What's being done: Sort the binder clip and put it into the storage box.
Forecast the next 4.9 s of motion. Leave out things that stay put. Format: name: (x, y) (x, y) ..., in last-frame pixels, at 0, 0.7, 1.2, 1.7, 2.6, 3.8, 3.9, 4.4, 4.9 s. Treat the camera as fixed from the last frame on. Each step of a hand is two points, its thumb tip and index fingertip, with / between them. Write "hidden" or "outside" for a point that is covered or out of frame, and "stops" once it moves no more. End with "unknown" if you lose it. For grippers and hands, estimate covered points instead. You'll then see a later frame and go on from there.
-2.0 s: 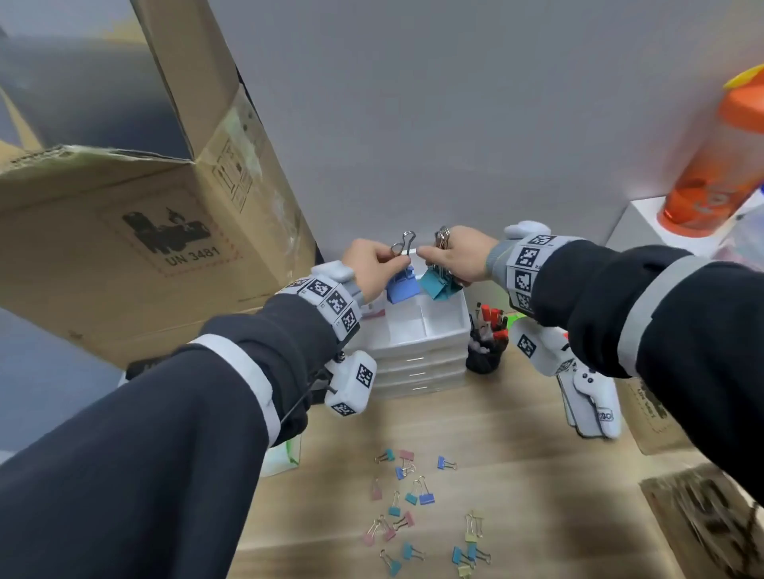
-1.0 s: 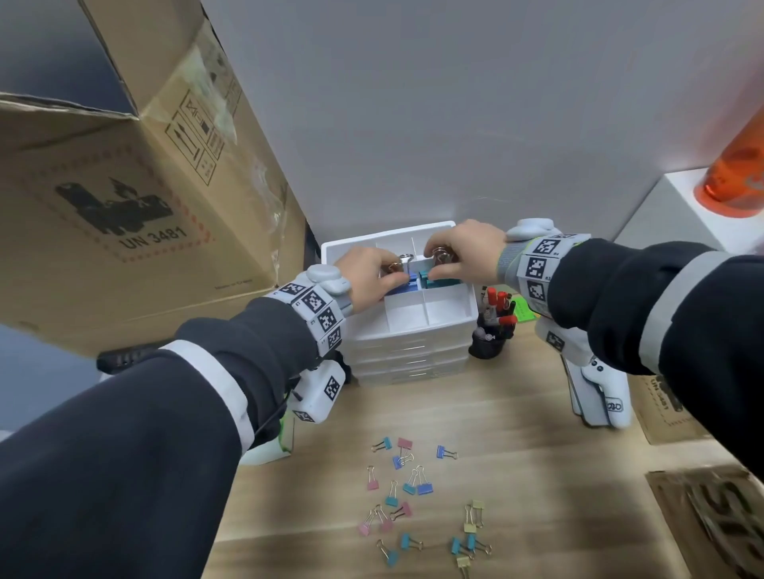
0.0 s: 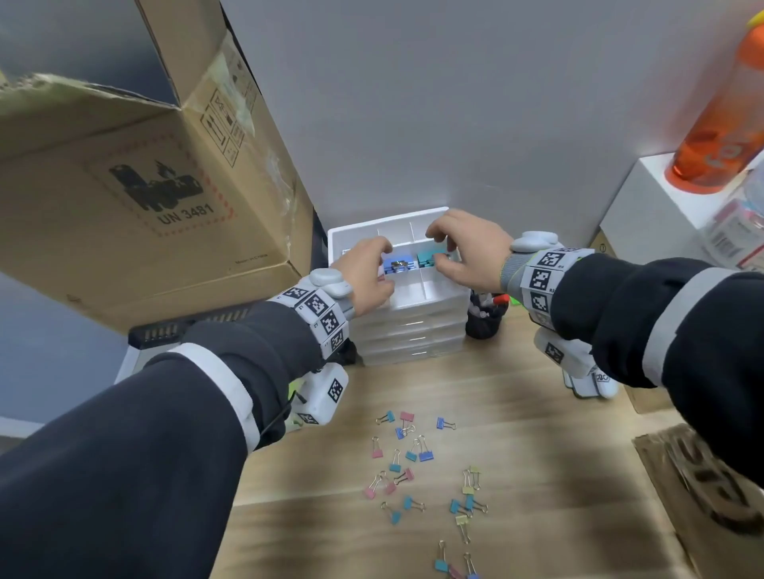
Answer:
small teal binder clip: (441, 563) (441, 563) (441, 563) (441, 563) (441, 563) (441, 563) (435, 558) (434, 539) (447, 479)
left hand: (391, 279)/(389, 252) (365, 477)/(364, 479) (391, 519)/(398, 515) (404, 517)/(403, 508) (415, 515)/(410, 489) (368, 492)/(380, 486) (367, 489)/(379, 476) (388, 471)/(377, 472) (404, 469)/(387, 476)
right hand: (439, 257)/(431, 241) (481, 474)/(478, 477) (474, 511)/(468, 496) (472, 498)/(472, 500) (451, 506)/(455, 494) (448, 548)/(434, 551) (447, 538)/(440, 544) (441, 539)/(433, 535) (450, 473)/(441, 479)

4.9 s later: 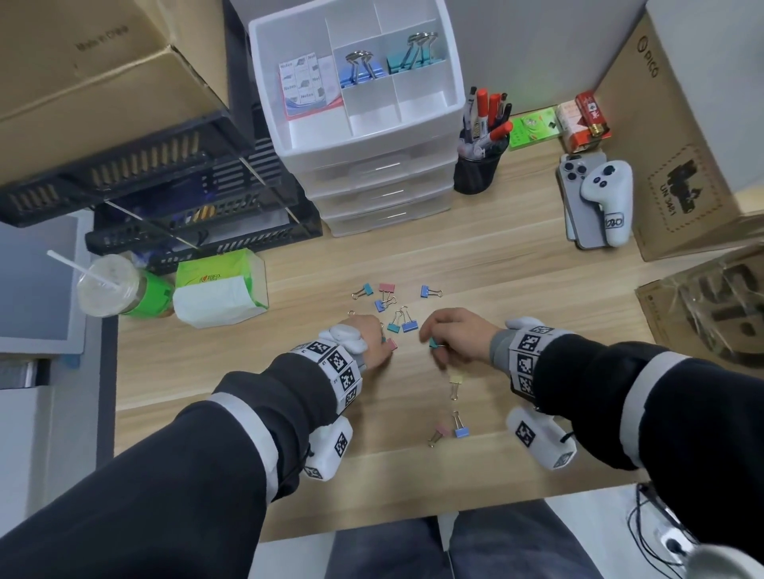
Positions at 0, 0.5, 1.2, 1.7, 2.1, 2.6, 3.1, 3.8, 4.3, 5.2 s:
small teal binder clip: (364, 290) (364, 290) (364, 290) (367, 287) (385, 278) (413, 263) hidden hidden hidden hidden
bunch of small teal binder clips: hidden hidden hidden (438, 285) (432, 282) (415, 270) (422, 267) (425, 137) outside (362, 27)
left hand: (387, 339)/(367, 347) (359, 315)/(350, 337) (332, 295)/(340, 299) (376, 289)/(356, 292) (373, 289)/(363, 282) (418, 269)/(407, 262) (419, 265)/(423, 253) (323, 122)/(320, 103) (310, 122)/(303, 110) (313, 139)/(319, 143)
right hand: (436, 338)/(427, 344) (403, 326)/(400, 322) (392, 291)/(402, 305) (426, 269)/(425, 286) (423, 270)/(421, 278) (399, 272)/(385, 269) (405, 261)/(391, 257) (404, 91)/(407, 116) outside (353, 15)/(354, 13)

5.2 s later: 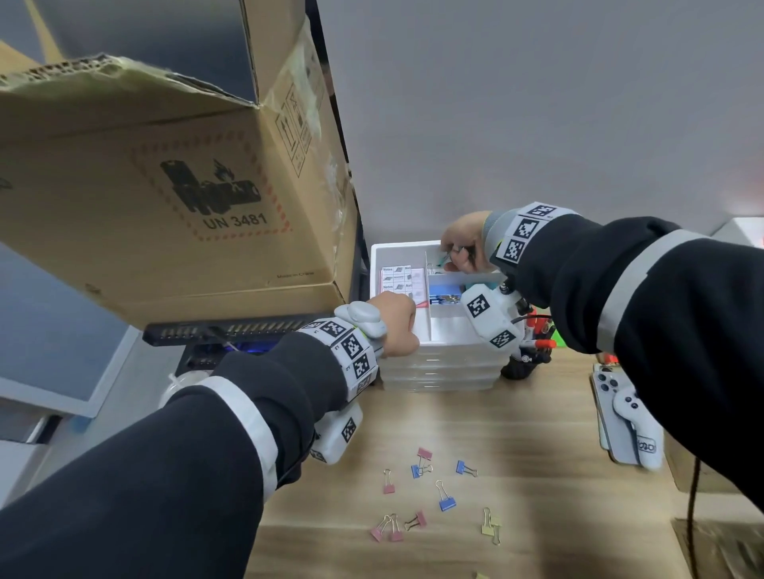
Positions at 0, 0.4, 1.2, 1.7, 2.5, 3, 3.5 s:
left hand: (400, 334)/(402, 334) (398, 333)/(402, 334) (420, 383)/(407, 381) (398, 496)/(395, 491) (381, 529)/(380, 512) (378, 529)/(376, 522) (391, 528)/(382, 538)
right hand: (446, 256)/(449, 259) (451, 248)/(456, 251) (435, 316)/(428, 322) (492, 474)/(490, 477) outside outside outside

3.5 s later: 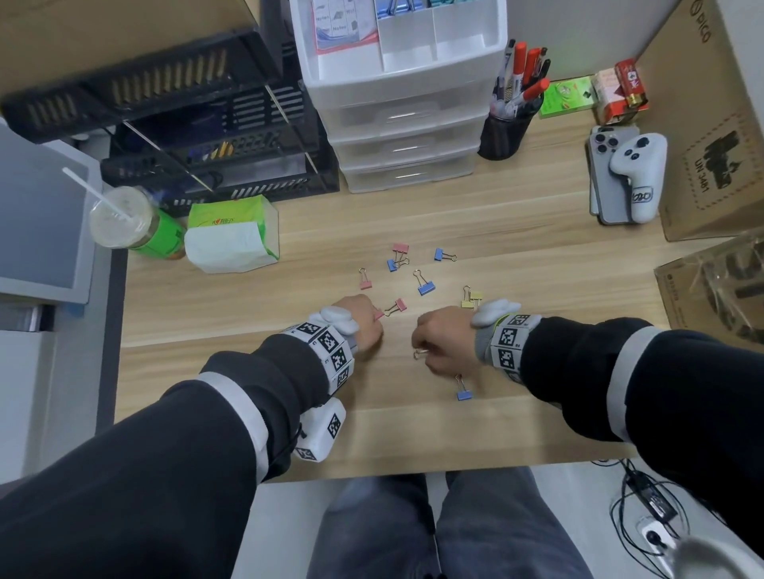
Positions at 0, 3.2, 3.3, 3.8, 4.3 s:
small pink binder clip: (423, 353) hidden hidden hidden (422, 243)
left hand: (372, 319)/(364, 328) (342, 290)/(342, 289) (348, 288)/(346, 285) (372, 279)/(363, 291) (423, 249)/(407, 238)
right hand: (429, 353)/(425, 354) (401, 229)/(402, 237) (401, 231)/(401, 236) (458, 200)/(460, 212) (408, 230)/(405, 246)

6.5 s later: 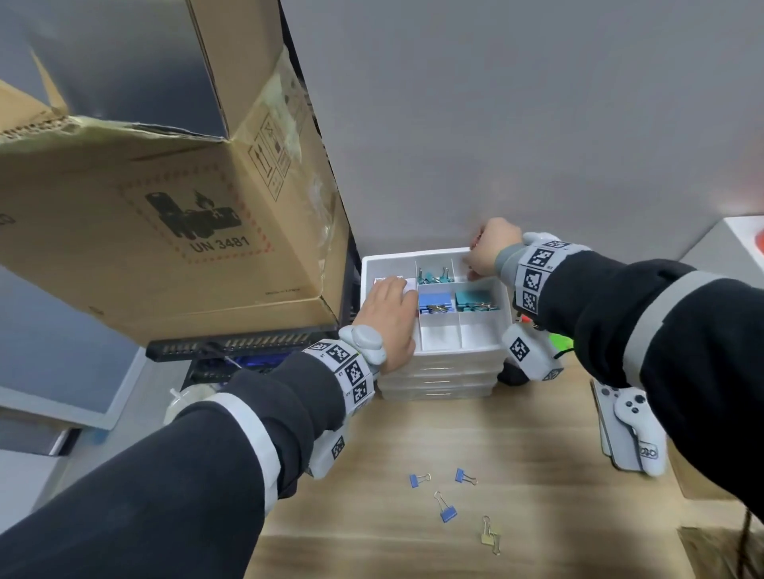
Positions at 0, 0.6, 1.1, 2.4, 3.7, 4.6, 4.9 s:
small pink binder clip: (474, 286) (462, 273) stops
small blue binder clip: (448, 513) (448, 513) (448, 513) (448, 513) (450, 518) (408, 490) (407, 478)
left hand: (407, 328)/(407, 306) (399, 332)/(401, 315) (403, 385)/(391, 387) (400, 511)/(407, 495) (430, 520)/(446, 517) (417, 489)/(407, 486) (416, 479)/(405, 477)
right hand: (470, 269)/(472, 262) (474, 259)/(467, 263) (538, 273)/(531, 268) outside (530, 533)/(525, 534) (451, 482)/(459, 479) (444, 465)/(447, 485)

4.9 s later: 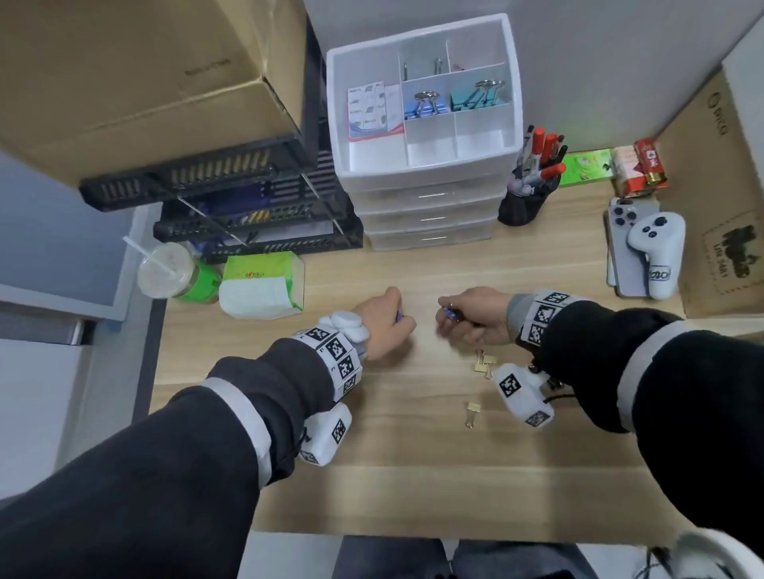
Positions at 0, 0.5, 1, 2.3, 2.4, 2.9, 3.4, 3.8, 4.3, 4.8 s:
small blue binder clip: (450, 314) (455, 322) (464, 254) (427, 145) stops
small blue binder clip: (399, 316) (436, 286) hidden hidden hidden hidden hidden hidden hidden hidden
left hand: (408, 316)/(397, 316) (447, 298)/(435, 288) (452, 234)/(454, 191) (360, 203)/(364, 166) (363, 205)/(365, 174) (389, 295)/(386, 292) (417, 377)/(414, 369) (462, 413)/(439, 400) (468, 389)/(447, 390) (462, 369)/(445, 364)
right hand: (438, 303)/(441, 319) (433, 293)/(422, 303) (438, 232)/(432, 242) (442, 113)/(447, 100) (453, 118)/(442, 116) (491, 269)/(491, 269) (485, 362)/(494, 360) (511, 369)/(508, 362) (520, 363)/(503, 355) (513, 369)/(506, 359)

